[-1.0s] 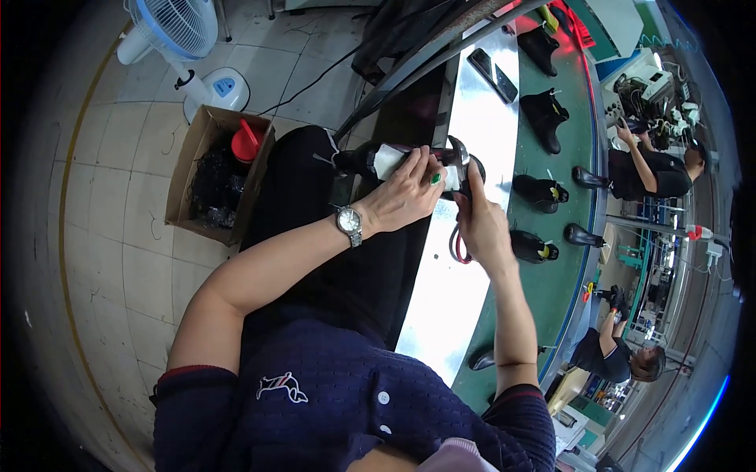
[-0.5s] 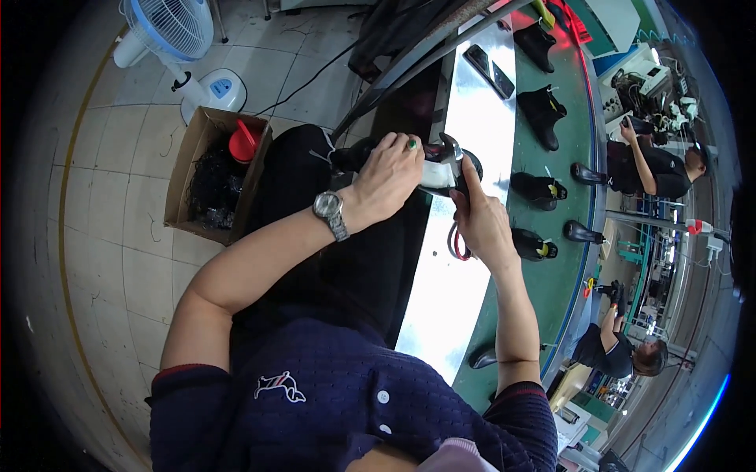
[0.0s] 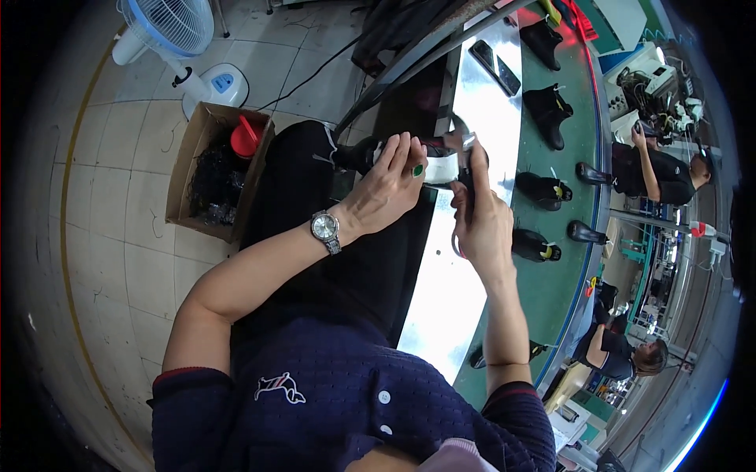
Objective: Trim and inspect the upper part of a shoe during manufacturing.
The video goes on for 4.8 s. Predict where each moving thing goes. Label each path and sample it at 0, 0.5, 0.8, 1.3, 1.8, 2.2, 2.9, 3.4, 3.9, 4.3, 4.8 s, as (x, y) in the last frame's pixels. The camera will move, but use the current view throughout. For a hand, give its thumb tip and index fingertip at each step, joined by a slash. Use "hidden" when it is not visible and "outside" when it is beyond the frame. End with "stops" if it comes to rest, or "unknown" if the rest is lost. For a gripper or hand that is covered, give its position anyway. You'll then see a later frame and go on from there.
black ankle boot with white insole: (428, 165) (420, 162) (417, 159) (416, 158) (355, 190) (360, 199) (375, 194) (367, 194) stops
green-handled lasting pliers: (467, 171) (442, 171) (435, 167) (465, 144) (403, 197) (403, 203) (401, 211) (395, 138) (395, 149) (386, 173) (375, 190)
left hand: (410, 177)/(421, 148) (390, 164)/(404, 134) (392, 176)/(408, 127) (389, 176)/(394, 99) (358, 198)/(336, 162) (338, 193)/(329, 201) (370, 160)/(384, 166) (375, 161)/(383, 150) (374, 173)/(377, 150) (350, 175)/(369, 161) (360, 211)/(354, 172)
right hand: (455, 192)/(475, 142) (438, 188)/(455, 138) (431, 187)/(448, 136) (457, 159)/(471, 116) (403, 222)/(411, 166) (417, 228)/(398, 173) (412, 236)/(394, 185) (413, 161)/(388, 115) (399, 168)/(381, 115) (395, 189)/(375, 140) (394, 211)/(359, 164)

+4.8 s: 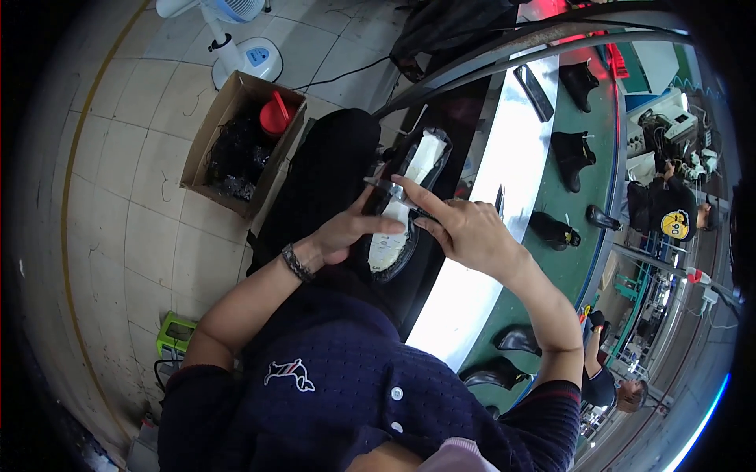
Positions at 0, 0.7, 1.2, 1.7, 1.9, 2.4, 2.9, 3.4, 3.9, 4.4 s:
black ankle boot with white insole: (404, 205) (401, 201) (399, 205) (400, 201) (416, 200) (394, 262) (394, 229) (395, 229) (398, 222) (433, 228)
green-handled lasting pliers: (416, 206) (401, 242) (420, 196) (479, 261) (466, 275) (422, 293) (423, 276) (431, 282) (436, 280) (479, 295)
left hand: (398, 223)/(390, 180) (395, 261)/(381, 174) (394, 243)/(393, 173) (414, 197)/(409, 173) (411, 238)/(417, 165) (401, 245)/(393, 170) (421, 207)/(413, 194) (427, 198)/(414, 196) (428, 198)/(416, 200) (478, 135)/(498, 192)
right hand: (429, 228)/(406, 181) (414, 252)/(392, 209) (422, 217)/(411, 169) (476, 255)/(474, 241) (450, 280)/(457, 254) (419, 263)/(406, 260) (429, 246)/(416, 248) (417, 254)/(408, 264) (432, 272)/(437, 261) (416, 307)/(442, 258)

